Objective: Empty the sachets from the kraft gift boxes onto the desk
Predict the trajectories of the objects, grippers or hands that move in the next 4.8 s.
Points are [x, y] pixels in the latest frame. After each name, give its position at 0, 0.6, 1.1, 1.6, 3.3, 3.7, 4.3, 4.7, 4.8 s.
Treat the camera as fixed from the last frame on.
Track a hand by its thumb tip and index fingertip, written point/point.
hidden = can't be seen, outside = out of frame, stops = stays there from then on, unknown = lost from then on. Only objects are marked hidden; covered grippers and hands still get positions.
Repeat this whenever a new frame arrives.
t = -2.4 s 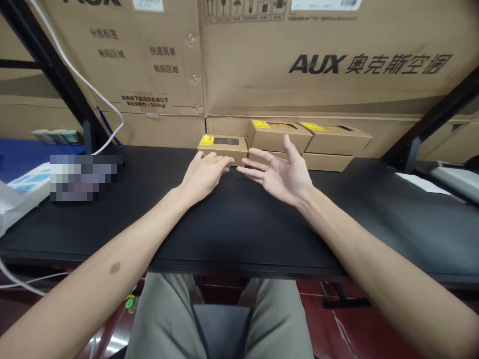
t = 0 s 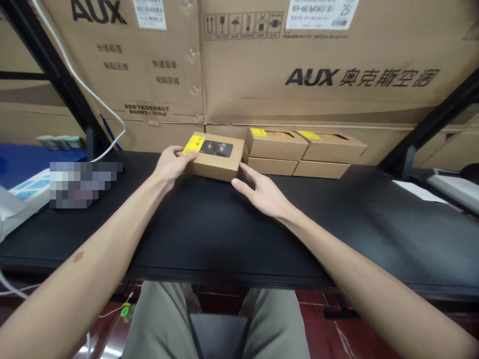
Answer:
kraft window box with wide yellow label: [214, 156] [225, 147] [217, 161] [216, 165] [227, 169] stops
bunch of black sachets: [217, 149] [230, 141] [221, 162] [219, 167] [230, 174] [233, 171] stops
right hand: [229, 178]/[234, 162] [257, 154]/[261, 165] [247, 166]/[254, 171] [247, 170]/[252, 163] [245, 169]/[253, 174] [250, 167]/[259, 180] [253, 166]/[257, 178] [253, 166]/[261, 179] [253, 166]/[263, 179]

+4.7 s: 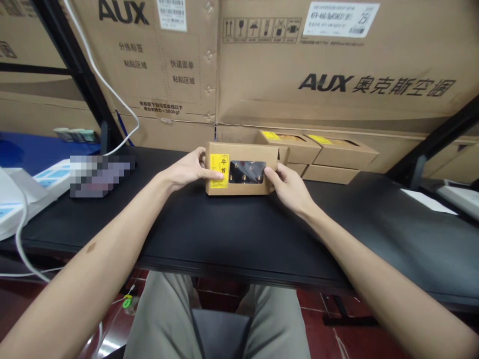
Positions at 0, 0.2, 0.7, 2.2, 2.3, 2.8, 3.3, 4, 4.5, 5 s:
kraft window box with wide yellow label: [242, 170] [242, 169] [241, 168] [246, 170] [246, 170] [246, 168] [252, 165] [270, 123] [286, 114] [291, 108]
bunch of black sachets: [247, 173] [247, 172] [245, 170] [250, 174] [249, 174] [251, 172] [257, 170] [268, 129] [259, 160] [257, 170]
left hand: [226, 178]/[218, 157] [226, 178]/[219, 158] [221, 164]/[216, 153] [222, 159]/[225, 133] [223, 159]/[224, 133] [226, 157]/[229, 152] [231, 151]/[236, 139] [233, 150]/[236, 150] [239, 159]/[237, 160] [239, 162]/[236, 168]
right hand: [264, 167]/[270, 180] [264, 167]/[273, 181] [263, 168]/[265, 179] [265, 169]/[279, 143] [264, 169]/[280, 144] [264, 167]/[262, 168] [273, 158]/[270, 157] [261, 106]/[290, 101] [280, 102]/[304, 98] [293, 86]/[311, 89]

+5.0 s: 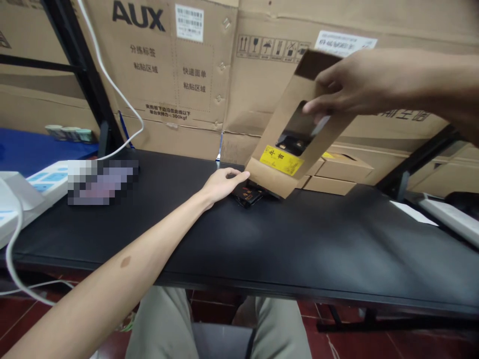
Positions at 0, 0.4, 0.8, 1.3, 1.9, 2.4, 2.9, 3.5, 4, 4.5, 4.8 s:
kraft window box with wide yellow label: [303, 125] [312, 114] [317, 114] [270, 151] [280, 157] [286, 141] [284, 147] [295, 146] [319, 127] [275, 148] [264, 150]
bunch of black sachets: [266, 181] [272, 196] [277, 201] [287, 204] stops
left hand: [249, 172]/[244, 177] [250, 171]/[245, 177] [250, 173]/[245, 178] [238, 156]/[234, 150] [256, 181]/[258, 168] [260, 184]/[262, 163] [261, 183]/[261, 170] [254, 172]/[255, 163] [248, 164]/[240, 166] [234, 147]/[235, 145] [224, 150]/[222, 136]
right hand: [306, 104]/[324, 109] [315, 93]/[339, 100] [322, 92]/[350, 95] [287, 137]/[289, 146] [298, 147]/[298, 154] [312, 123]/[309, 134] [301, 132]/[294, 142] [310, 132]/[307, 142] [331, 113]/[333, 118] [289, 145]/[299, 133] [274, 157]/[289, 138]

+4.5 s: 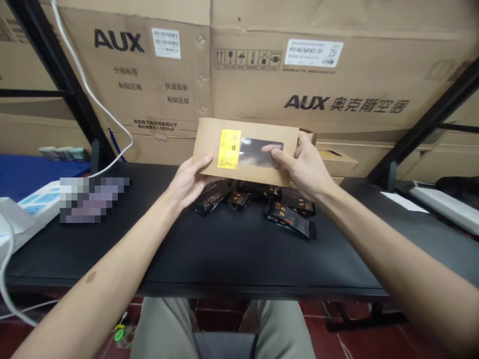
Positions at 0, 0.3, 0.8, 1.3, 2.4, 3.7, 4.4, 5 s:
kraft window box with wide yellow label: [254, 153] [247, 154] [211, 146] [178, 174] stops
kraft window box with narrow yellow label: [283, 156] [283, 156] [283, 156] [283, 156] [276, 158] [243, 163] [222, 155] [232, 165]
bunch of yellow sachets: hidden hidden [283, 150] [283, 150] [279, 151] [243, 153] [227, 153] [235, 166]
left hand: [216, 155]/[218, 153] [208, 158]/[206, 145] [177, 155]/[163, 147] [163, 164]/[143, 152] [199, 181]/[198, 174] [219, 158]/[224, 161] [205, 163]/[198, 144] [212, 170]/[206, 145]
right hand: [266, 149]/[276, 136] [257, 160]/[269, 141] [255, 175]/[260, 148] [247, 182]/[245, 169] [277, 179]/[283, 156] [249, 182]/[236, 167] [251, 177]/[242, 158] [265, 162]/[255, 154]

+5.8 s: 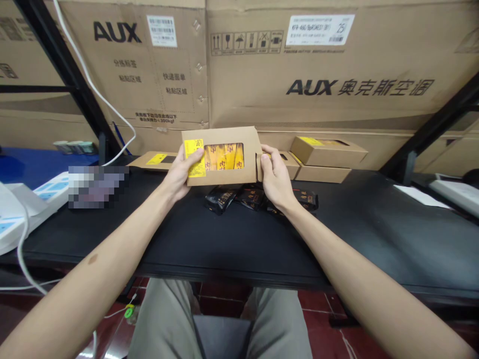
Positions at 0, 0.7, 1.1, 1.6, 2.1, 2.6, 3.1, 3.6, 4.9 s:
kraft window box with narrow yellow label: [220, 156] [212, 151] [218, 151] [232, 153] [236, 153] [240, 154] [241, 149] stops
bunch of yellow sachets: [224, 157] [217, 151] [225, 153] [236, 157] [241, 158] [244, 161] [246, 155] stops
left hand: [205, 149]/[200, 144] [197, 144]/[192, 139] [203, 144]/[195, 139] [210, 151]/[203, 139] [211, 161]/[200, 138] [214, 163]/[202, 137] [217, 164]/[206, 137] [216, 165]/[204, 146] [201, 144]/[202, 128]
right hand: [261, 152]/[255, 147] [272, 147]/[270, 139] [245, 158]/[247, 149] [249, 156]/[254, 157] [252, 159]/[270, 139] [253, 160]/[279, 124] [257, 154]/[266, 137] [259, 152]/[266, 152] [260, 151]/[270, 153]

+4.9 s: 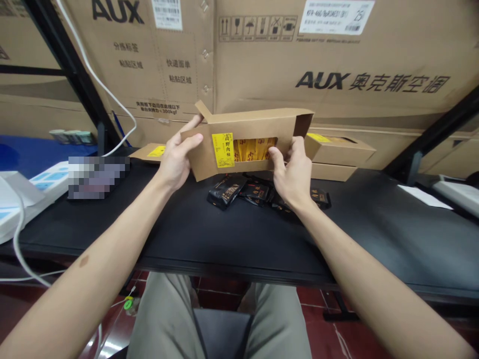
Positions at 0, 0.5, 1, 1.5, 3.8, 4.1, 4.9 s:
kraft window box with narrow yellow label: [250, 143] [252, 140] [282, 100] [289, 94] [286, 24] [218, 117] [172, 147]
bunch of yellow sachets: [254, 150] [255, 148] [281, 104] [276, 128] [244, 178] stops
left hand: [208, 135]/[208, 119] [210, 129]/[214, 110] [242, 148]/[232, 115] [241, 161]/[237, 153] [234, 141]/[230, 132] [196, 126]/[200, 122] [154, 135]/[152, 140]
right hand: [268, 145]/[277, 148] [271, 145]/[277, 144] [301, 78]/[315, 79] [298, 69]/[304, 72] [313, 2]/[314, 9] [237, 117]/[242, 87] [287, 159]/[280, 156]

